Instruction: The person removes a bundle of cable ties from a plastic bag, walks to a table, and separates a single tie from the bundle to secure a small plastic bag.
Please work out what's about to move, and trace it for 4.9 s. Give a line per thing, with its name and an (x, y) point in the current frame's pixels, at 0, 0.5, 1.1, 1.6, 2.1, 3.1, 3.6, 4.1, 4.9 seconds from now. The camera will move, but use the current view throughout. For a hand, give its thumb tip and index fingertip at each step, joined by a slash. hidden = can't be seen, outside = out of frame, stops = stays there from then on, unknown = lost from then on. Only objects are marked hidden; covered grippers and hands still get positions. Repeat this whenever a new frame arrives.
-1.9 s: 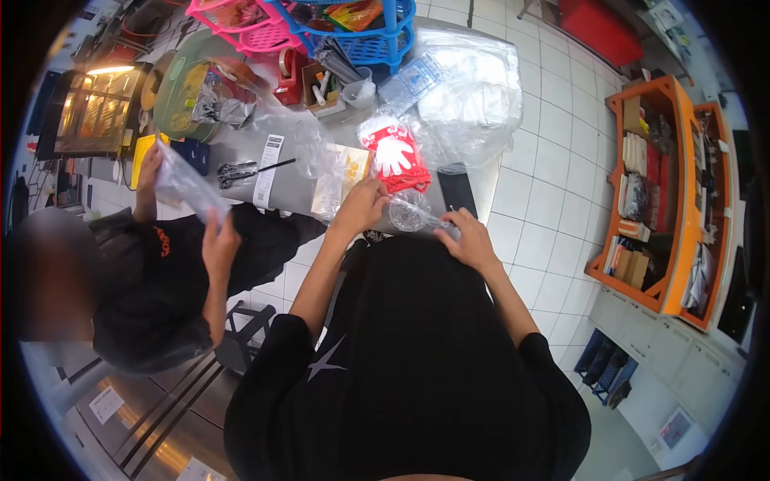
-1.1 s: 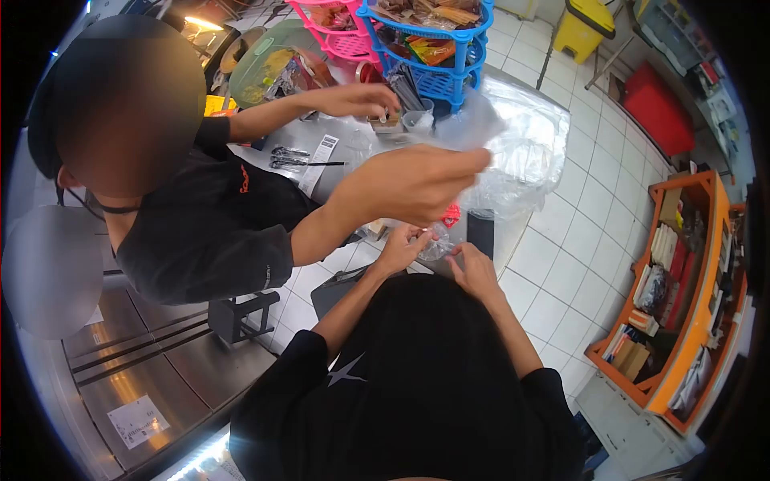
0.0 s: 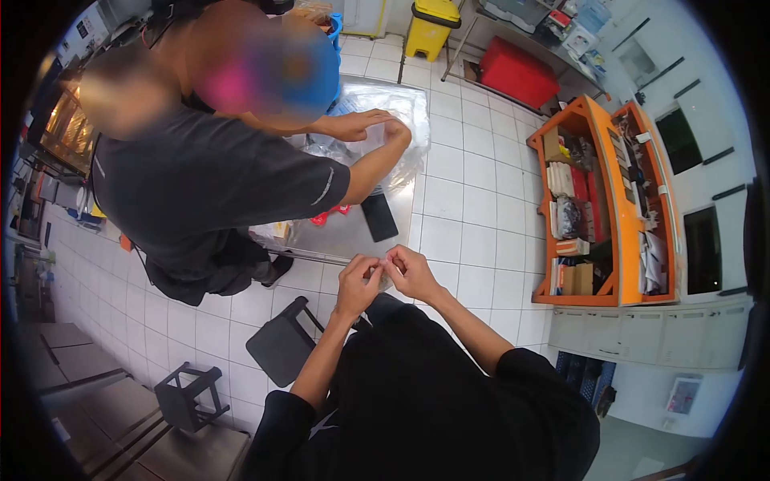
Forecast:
small clear bag with round plastic cup: (384, 275) (380, 273) (378, 227) stops
left hand: (382, 267)/(380, 262) (370, 261)/(368, 255) (372, 223)/(363, 214) (366, 222)/(355, 210) (375, 223)/(366, 202) (369, 221)/(364, 215) (372, 222)/(366, 217) (371, 222)/(366, 219) (380, 217)/(376, 214)
right hand: (386, 262)/(390, 261) (391, 267)/(396, 261) (386, 226)/(384, 231) (400, 214)/(397, 216) (382, 222)/(377, 228) (383, 219)/(375, 226) (382, 223)/(376, 227) (392, 225)/(381, 226) (383, 224)/(372, 223)

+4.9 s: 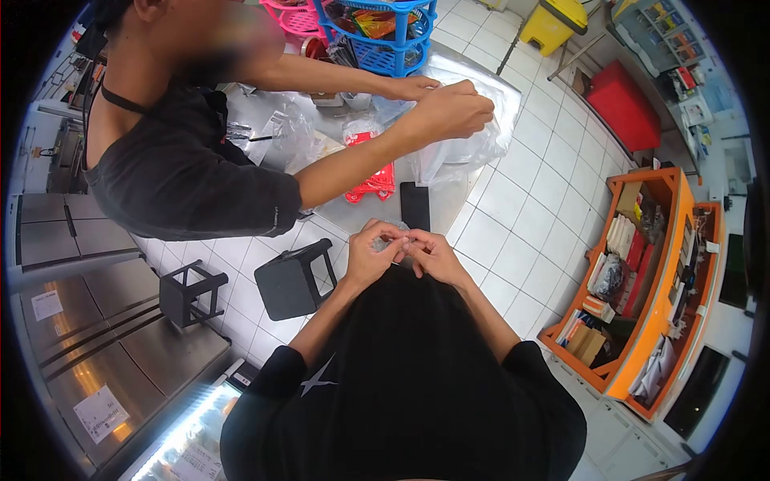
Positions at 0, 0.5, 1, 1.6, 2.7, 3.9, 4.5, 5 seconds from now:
small clear bag with round plastic cup: (397, 244) (388, 241) (389, 241) (395, 245) (424, 242) (390, 238) (394, 238) (393, 232)
cream food box in clear plastic bag: (320, 149) (320, 149) (321, 183) (347, 260) (382, 237) (318, 202) (315, 201) (333, 195)
left hand: (403, 240)/(400, 234) (368, 223)/(362, 217) (329, 167)/(316, 149) (331, 241)/(327, 240) (361, 231)/(359, 218) (349, 179)/(342, 173) (336, 188)/(339, 176) (325, 216)/(317, 212)
right hand: (406, 245)/(396, 238) (406, 246)/(402, 244) (400, 252)/(397, 250) (400, 259)/(395, 259) (421, 261)/(418, 261) (415, 238)/(418, 238) (404, 224)/(407, 223) (406, 221)/(406, 222)

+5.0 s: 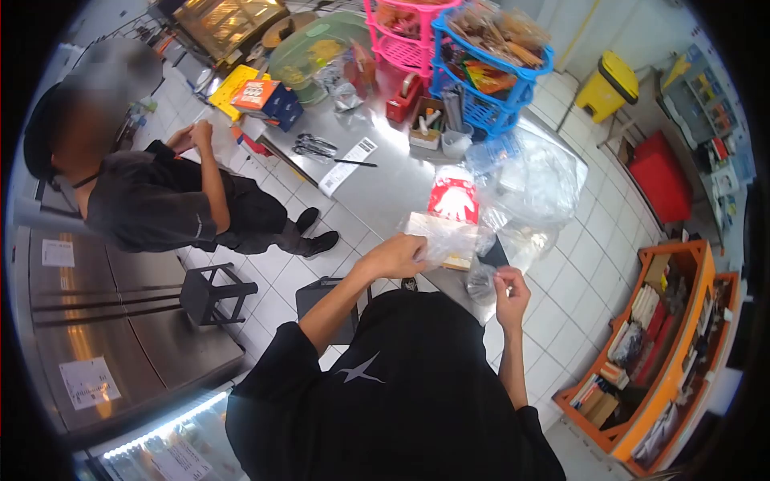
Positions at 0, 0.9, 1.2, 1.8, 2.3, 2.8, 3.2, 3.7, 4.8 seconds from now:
small clear bag with round plastic cup: (482, 284) (479, 278) (467, 279) (471, 291) (477, 295) (471, 293) (468, 288) (460, 277) (470, 288)
cream food box in clear plastic bag: (440, 240) (458, 249) (451, 243) (452, 245) (462, 251) (452, 251) (454, 249) stops
left hand: (424, 258)/(415, 253) (453, 236)/(450, 225) (462, 243)/(454, 222) (488, 252)/(484, 226) (456, 239)/(462, 213) (452, 271)/(480, 248) (450, 270)/(486, 254) (457, 264)/(467, 245) (466, 265)/(473, 253)
right hand: (496, 276)/(496, 276) (480, 254)/(480, 253) (466, 265)/(466, 265) (463, 284)/(464, 284) (481, 281)/(480, 279) (474, 279)/(472, 277) (470, 276)/(468, 274) (461, 275)/(459, 269) (474, 291)/(479, 274)

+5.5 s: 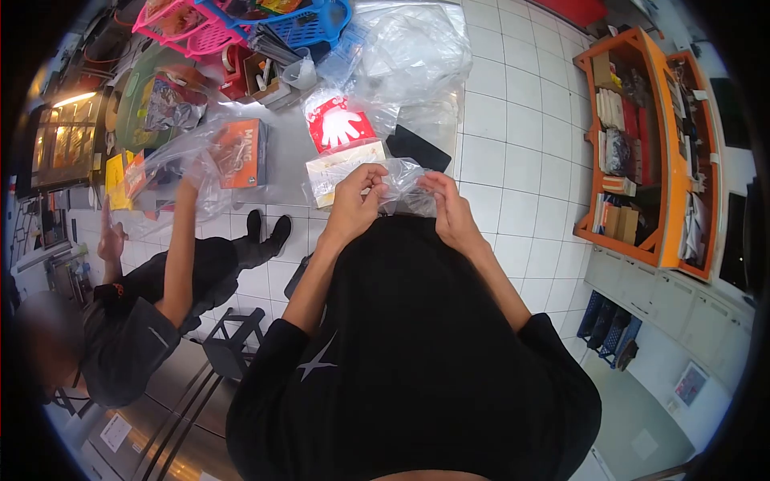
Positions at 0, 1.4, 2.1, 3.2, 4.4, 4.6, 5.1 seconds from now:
right hand: (437, 194)/(429, 176) (444, 196)/(440, 200) (436, 192)/(439, 179) (440, 190)/(431, 183) (437, 189)/(432, 198) (441, 188)/(428, 179) (432, 190)/(421, 176)

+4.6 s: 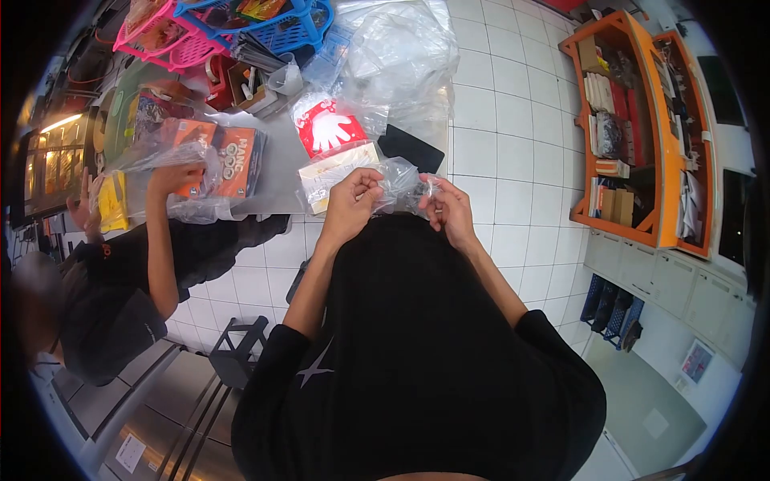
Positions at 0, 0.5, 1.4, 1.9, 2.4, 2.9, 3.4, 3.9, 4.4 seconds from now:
left hand: (380, 191)/(381, 181) (379, 184)/(382, 176) (393, 189)/(394, 181) (397, 188)/(392, 176) (395, 199)/(390, 185) (392, 190)/(390, 181) (402, 185)/(397, 167) (403, 178)/(400, 167) (401, 174)/(398, 161)
right hand: (437, 186)/(424, 178) (428, 188)/(416, 175) (418, 194)/(417, 193) (419, 197)/(425, 193) (406, 194)/(409, 188) (403, 189)/(404, 186) (408, 184)/(407, 183) (411, 179)/(407, 175) (409, 178)/(411, 173)

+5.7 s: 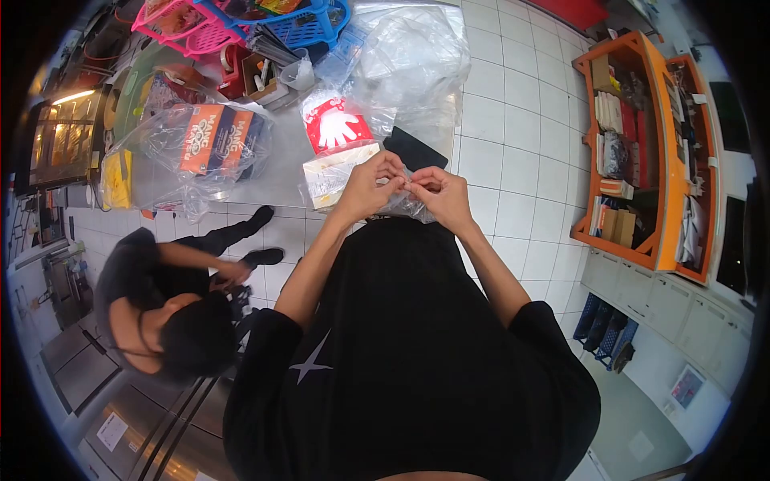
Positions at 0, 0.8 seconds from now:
left hand: (402, 183)/(402, 169) (387, 185)/(377, 181)

